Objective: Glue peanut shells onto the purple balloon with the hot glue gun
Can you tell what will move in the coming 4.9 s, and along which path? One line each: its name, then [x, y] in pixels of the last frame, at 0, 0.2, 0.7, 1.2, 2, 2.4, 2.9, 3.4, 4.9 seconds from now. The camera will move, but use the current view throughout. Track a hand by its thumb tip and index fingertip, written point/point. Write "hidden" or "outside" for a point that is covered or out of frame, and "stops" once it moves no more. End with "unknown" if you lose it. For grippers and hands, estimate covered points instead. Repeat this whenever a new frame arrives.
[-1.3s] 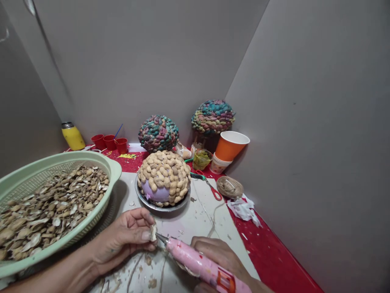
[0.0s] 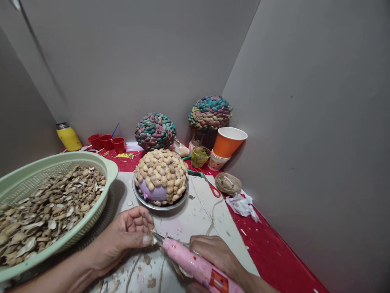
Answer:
peanut shell piece: [153, 238] [154, 239] [155, 239] [154, 234] [151, 227] [150, 223] [151, 227] [152, 231] [151, 224]
left hand: [153, 241]/[150, 226] [154, 241]/[151, 226] [154, 241]/[151, 224] [153, 238]/[149, 221] [151, 231]/[147, 215] [150, 228]/[145, 213] [151, 230]/[146, 215] [152, 232]/[148, 217] [149, 224]/[142, 212]
right hand: [191, 291]/[202, 275] [190, 289]/[202, 275] [188, 285]/[200, 276] [184, 272]/[205, 272] [183, 274]/[205, 274] [183, 272]/[206, 272] [182, 274]/[205, 274] [183, 274]/[205, 273] [182, 271]/[202, 272]

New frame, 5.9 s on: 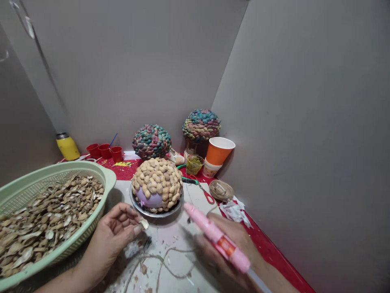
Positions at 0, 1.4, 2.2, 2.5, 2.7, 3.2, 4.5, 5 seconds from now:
pink hot glue gun: [215, 235] [200, 219] stops
peanut shell piece: [144, 223] [138, 223] [141, 213] [140, 214] [139, 214] [138, 209] [138, 194] [136, 197]
left hand: [143, 224]/[134, 217] [138, 223]/[131, 220] [142, 215]/[132, 211] [138, 214]/[130, 212] [139, 215]/[131, 212] [138, 210]/[129, 208] [142, 194]/[133, 194] [140, 197]/[136, 194]
right hand: [196, 232]/[211, 242] [164, 192]/[164, 164] [164, 179]/[165, 163] [160, 201]/[162, 160] [161, 197]/[162, 160] [165, 182]/[168, 154] [162, 180]/[164, 162] [163, 180]/[164, 163]

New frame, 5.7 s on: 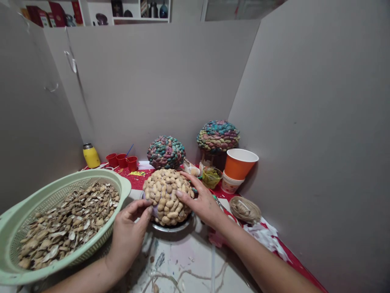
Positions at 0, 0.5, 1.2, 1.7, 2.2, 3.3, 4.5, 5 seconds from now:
left hand: [152, 207]/[152, 205] [144, 208]/[146, 202] [152, 185]/[154, 176] [155, 191]/[156, 179] [156, 192]/[156, 180] [165, 207]/[159, 181] [163, 205]/[161, 183] [163, 206]/[162, 184]
right hand: [178, 192]/[179, 174] [183, 185]/[182, 172] [187, 185]/[186, 172] [172, 210]/[167, 210] [173, 212]/[166, 209] [185, 185]/[183, 171] [182, 187]/[178, 174] [182, 187]/[178, 174]

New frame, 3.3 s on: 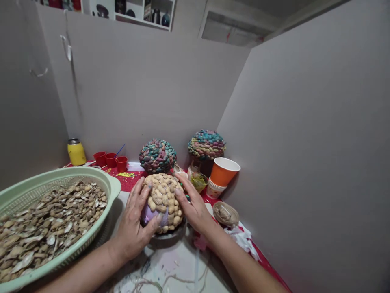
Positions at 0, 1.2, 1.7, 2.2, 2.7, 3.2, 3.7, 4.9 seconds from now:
pink hot glue gun: [201, 243] [201, 243] [201, 243] [201, 243] [201, 243] [201, 243] [201, 243] [216, 237]
left hand: [156, 211]/[151, 184] [154, 209]/[154, 186] [153, 210]/[154, 187] [153, 210]/[154, 187] [154, 210]/[154, 186] [145, 204]/[143, 182] [139, 196]/[136, 181] [137, 200]/[138, 186]
right hand: [177, 189]/[175, 175] [174, 191]/[170, 178] [174, 192]/[170, 178] [174, 192]/[171, 178] [174, 192]/[170, 178] [175, 191]/[172, 177] [187, 191]/[184, 180] [221, 242]/[217, 222]

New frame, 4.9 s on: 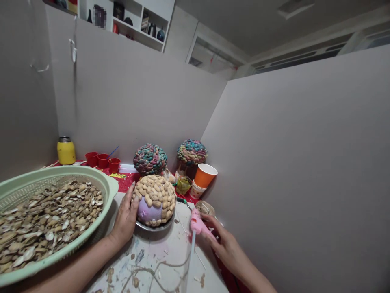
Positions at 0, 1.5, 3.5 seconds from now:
pink hot glue gun: [200, 226] [205, 188] [191, 198]
left hand: [136, 197]/[134, 186] [140, 205]/[139, 183] [147, 227]/[132, 207]
right hand: [203, 231]/[200, 216] [184, 188]/[178, 188] [177, 198]/[175, 191]

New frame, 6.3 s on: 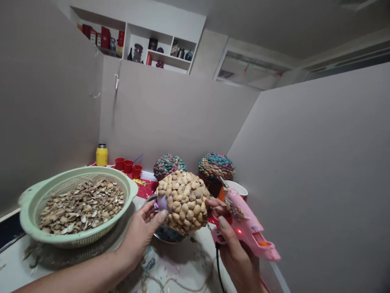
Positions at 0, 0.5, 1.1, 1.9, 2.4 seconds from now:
pink hot glue gun: hidden hidden [248, 218] [276, 236] [234, 212]
purple balloon covered in peanut shells: [182, 202] [192, 204] [183, 203] [192, 207] [179, 206]
left hand: [167, 211]/[164, 199] [170, 218]/[166, 200] [166, 222]/[155, 195] [169, 222]/[168, 197] [165, 214]/[160, 203]

